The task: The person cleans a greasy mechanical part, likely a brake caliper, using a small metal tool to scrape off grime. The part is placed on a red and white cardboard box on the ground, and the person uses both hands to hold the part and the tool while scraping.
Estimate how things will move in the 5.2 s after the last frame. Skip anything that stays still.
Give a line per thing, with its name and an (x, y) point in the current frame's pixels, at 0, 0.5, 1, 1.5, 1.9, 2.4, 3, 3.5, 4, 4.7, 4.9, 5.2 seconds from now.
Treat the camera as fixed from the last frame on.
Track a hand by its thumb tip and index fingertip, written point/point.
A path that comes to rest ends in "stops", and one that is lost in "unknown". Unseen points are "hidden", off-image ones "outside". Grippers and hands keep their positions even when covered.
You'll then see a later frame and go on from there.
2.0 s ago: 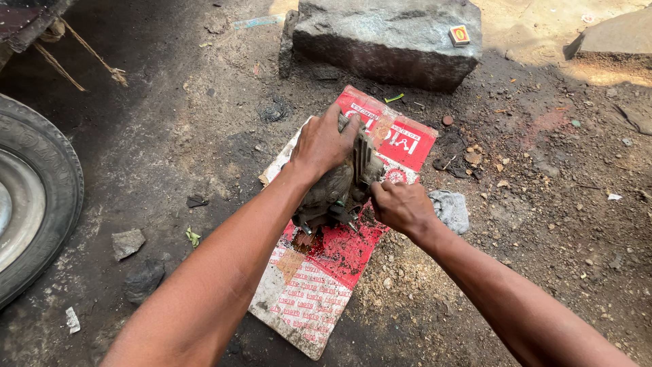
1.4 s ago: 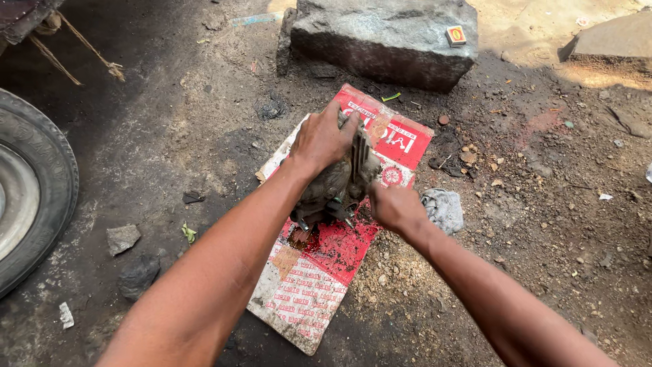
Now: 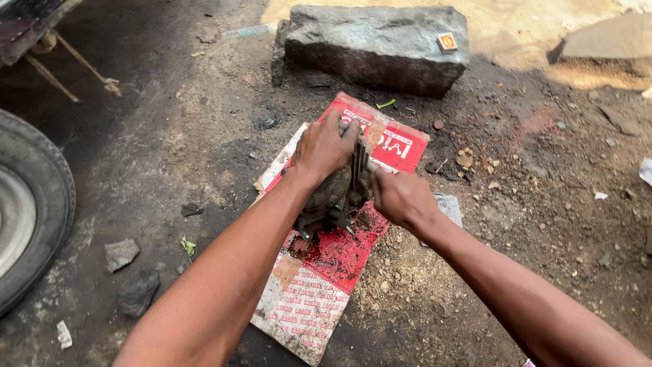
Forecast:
greasy finned metal housing: (334, 187) (333, 185) (334, 188) (330, 188) (326, 187) (324, 185) (308, 180) (302, 185) (305, 184) stops
small flat metal scraper: hidden hidden hidden hidden hidden (349, 199) (333, 203) (335, 198) (327, 208) (331, 211) stops
left hand: (357, 123)/(339, 121) (356, 121)/(339, 116) (360, 125)/(341, 119) (352, 126)/(335, 120) (343, 124)/(327, 125) (340, 123)/(322, 127) (293, 117)/(289, 130) (283, 121)/(275, 138) (298, 123)/(288, 137) (299, 121)/(291, 131) (299, 121)/(288, 131) (306, 123)/(292, 131)
right hand: (377, 182)/(387, 190) (376, 186)/(386, 195) (375, 198)/(380, 212) (370, 193)/(379, 196) (370, 200)/(376, 209) (361, 204)/(360, 215) (338, 214)/(342, 222) (340, 198)/(345, 201) (337, 212)/(331, 211) (336, 212)/(331, 210) (344, 209)/(338, 209) (345, 209)/(348, 217)

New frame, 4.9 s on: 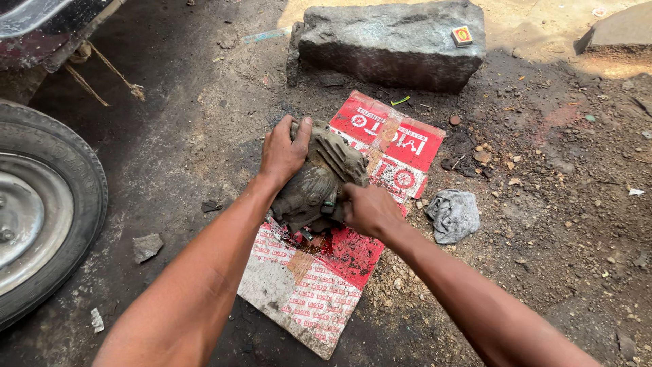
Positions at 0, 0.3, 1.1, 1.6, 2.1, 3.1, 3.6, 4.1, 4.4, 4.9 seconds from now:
small flat metal scraper: (343, 208) (344, 210) (343, 208) (355, 208) (350, 213) (342, 222) (344, 214) (340, 228) (340, 225) (354, 223)
left hand: (309, 119)/(299, 130) (316, 121)/(303, 130) (316, 121)/(305, 133) (321, 123)/(297, 126) (327, 130)/(300, 128) (333, 133)/(307, 127) (335, 135)/(307, 131) (334, 137)/(308, 130) (336, 138)/(308, 131) (331, 134)/(305, 125)
right hand: (354, 206)/(349, 206) (356, 205)/(358, 213) (349, 211)/(353, 206) (358, 206)/(354, 205) (351, 218)/(353, 215) (350, 223)/(351, 237) (354, 219)/(354, 233) (352, 231)/(360, 241) (344, 222)/(369, 233) (357, 221)/(359, 223)

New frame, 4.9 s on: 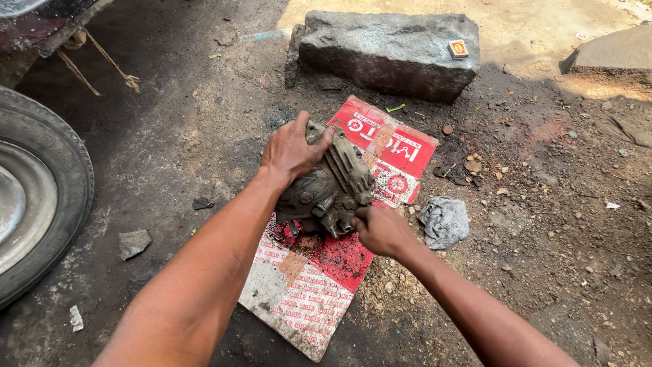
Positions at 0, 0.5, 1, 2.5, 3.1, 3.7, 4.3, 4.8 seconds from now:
right hand: (354, 220)/(356, 222) (353, 224)/(361, 237) (350, 223)/(360, 232) (343, 221)/(349, 214) (350, 212)/(346, 217) (341, 204)/(346, 211) (337, 196)/(348, 203) (349, 207)/(341, 211)

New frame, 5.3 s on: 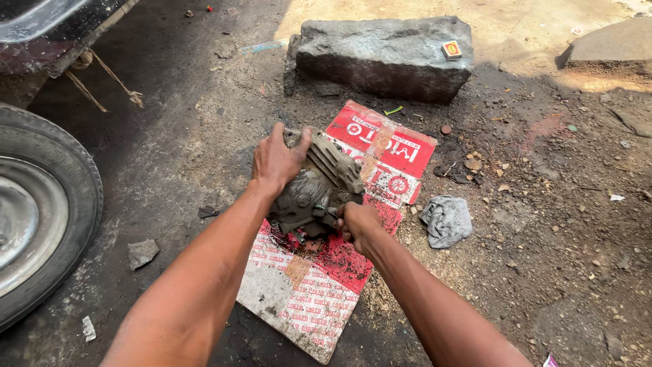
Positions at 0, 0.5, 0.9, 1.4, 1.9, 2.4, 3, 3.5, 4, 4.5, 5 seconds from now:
small flat metal scraper: (336, 220) (338, 209) (347, 196) (336, 214) hidden hidden hidden (344, 227) (344, 221) (343, 221) (349, 215)
left hand: (308, 130)/(286, 139) (319, 134)/(293, 139) (323, 137)/(299, 143) (323, 136)/(297, 141) (327, 136)/(301, 143) (331, 140)/(304, 140) (334, 142)/(307, 139) (335, 144)/(307, 141) (337, 140)/(311, 136) stops
right hand: (342, 211)/(338, 216) (349, 209)/(347, 217) (354, 194)/(346, 201) (347, 213)/(341, 219) (348, 216)/(347, 200) (359, 214)/(356, 209) (351, 213)/(352, 210) (344, 222)/(351, 227) (344, 218)/(350, 227) (345, 222)/(353, 229) (352, 214)/(349, 213)

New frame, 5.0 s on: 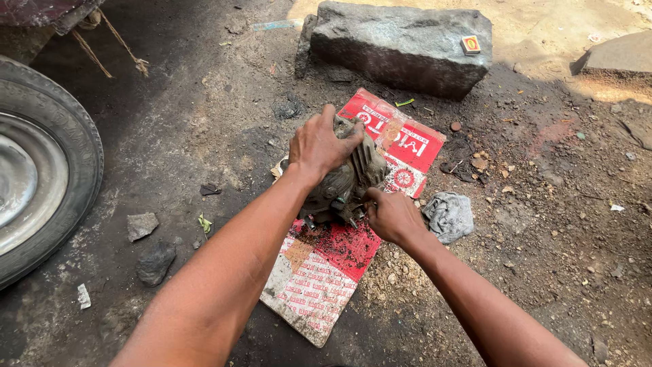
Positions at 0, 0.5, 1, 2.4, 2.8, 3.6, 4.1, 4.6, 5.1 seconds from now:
left hand: (362, 125)/(333, 121) (368, 128)/(340, 115) (380, 128)/(350, 113) (379, 127)/(350, 115) (375, 123)/(347, 113) (363, 117)/(337, 116) (352, 117)/(326, 118) stops
right hand: (368, 203)/(364, 203) (365, 204)/(369, 205) (374, 207)/(367, 198) (371, 208)/(375, 211) (365, 203)/(368, 206) (380, 203)/(367, 200) (374, 199)/(364, 196) (369, 204)/(357, 200) (371, 199)/(363, 201)

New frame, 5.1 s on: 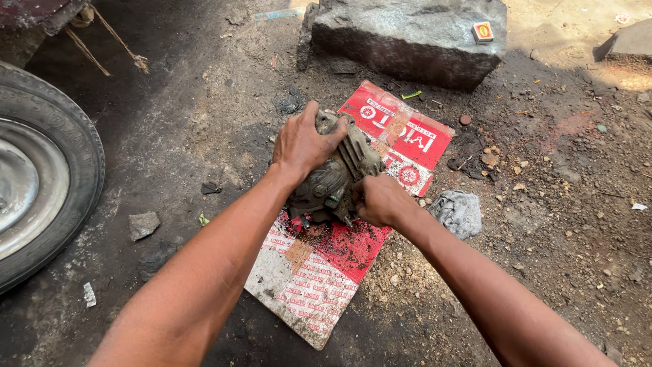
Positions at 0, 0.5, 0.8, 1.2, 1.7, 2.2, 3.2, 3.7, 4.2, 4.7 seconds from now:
greasy finned metal housing: (331, 170) (332, 170) (332, 170) (332, 172) (334, 172) (334, 171) (333, 171) (332, 170) (323, 169) (288, 182)
small flat metal scraper: (359, 205) (362, 203) hidden hidden hidden hidden hidden (349, 206) (353, 197) (328, 217)
left hand: (346, 122)/(318, 118) (343, 121)/(318, 117) (348, 123)/(322, 122) (357, 128)/(329, 123) (355, 125)/(327, 121) (354, 126)/(326, 118) (354, 124)/(326, 121) (348, 123)/(320, 120) (330, 120)/(304, 121) (253, 138)/(234, 130)
right hand: (369, 205)/(361, 207) (369, 202)/(357, 200) (370, 199)/(362, 201) (364, 197)/(364, 198) (365, 199)/(365, 194) (359, 207)/(359, 207) (360, 203)/(356, 202) (350, 208)/(365, 209) (356, 195)/(351, 194) (338, 221)/(337, 216)

